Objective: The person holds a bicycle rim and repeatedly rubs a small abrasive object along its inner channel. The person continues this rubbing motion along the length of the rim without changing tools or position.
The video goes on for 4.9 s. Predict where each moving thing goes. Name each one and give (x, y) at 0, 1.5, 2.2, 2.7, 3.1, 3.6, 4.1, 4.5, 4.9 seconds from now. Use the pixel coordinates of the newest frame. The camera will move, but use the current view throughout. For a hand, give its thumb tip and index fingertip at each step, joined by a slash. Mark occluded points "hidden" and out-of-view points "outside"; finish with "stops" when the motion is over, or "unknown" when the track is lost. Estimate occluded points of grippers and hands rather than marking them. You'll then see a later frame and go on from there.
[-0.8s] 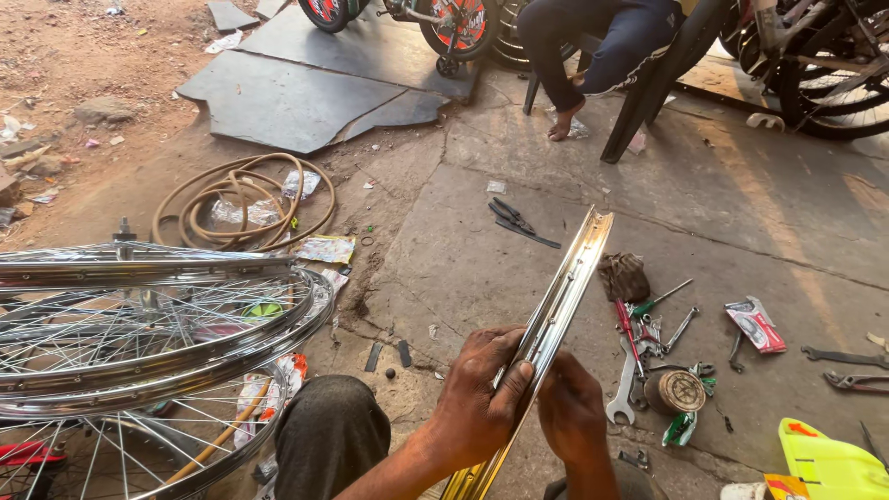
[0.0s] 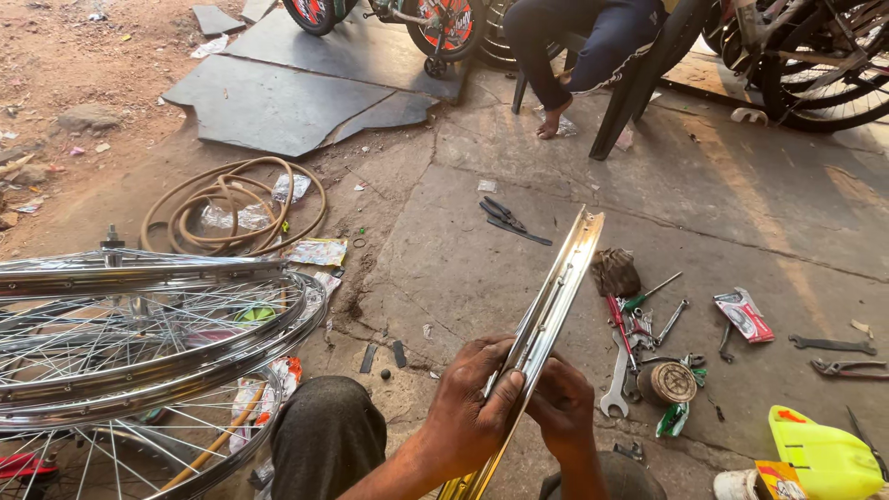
chrome bicycle wheel rim: (536, 340) (534, 360) (535, 382) (537, 341) (528, 315) (552, 335) (541, 336) (548, 337) (535, 335)
left hand: (513, 376)/(526, 348) (489, 450)/(488, 418) (503, 453)/(511, 418) (516, 375)/(520, 337) (510, 337)/(520, 316) (523, 360)/(536, 335) (516, 356)/(528, 324) (520, 364)/(531, 332) (516, 358)/(527, 327)
right hand: (524, 389)/(525, 372) (530, 395)/(532, 376) (535, 389)/(537, 376) (532, 383)/(533, 367) (527, 369)/(523, 339) (553, 385)/(543, 367) (511, 366)/(527, 341) (541, 393)/(534, 357) (517, 354)/(529, 355)

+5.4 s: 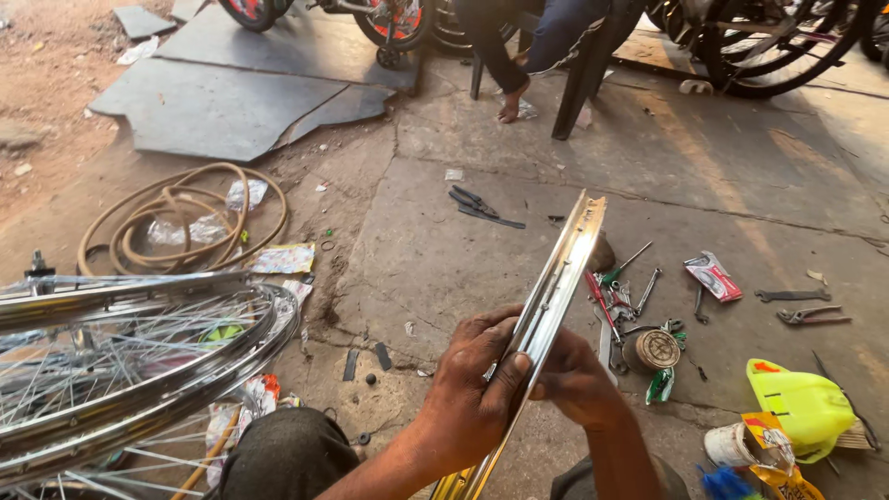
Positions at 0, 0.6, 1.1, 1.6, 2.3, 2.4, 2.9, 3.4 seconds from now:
left hand: (519, 355)/(529, 319) (521, 350)/(526, 322) (550, 411)/(523, 325) (544, 395)/(519, 316) (552, 408)/(520, 318) (550, 408)/(523, 315) (543, 412)/(523, 321) (542, 396)/(519, 318)
right hand: (534, 392)/(519, 343) (513, 351)/(517, 341) (538, 386)/(515, 351) (521, 365)/(538, 332) (494, 366)/(519, 343) (490, 365)/(514, 343) (514, 379)/(503, 357) (524, 396)/(512, 339)

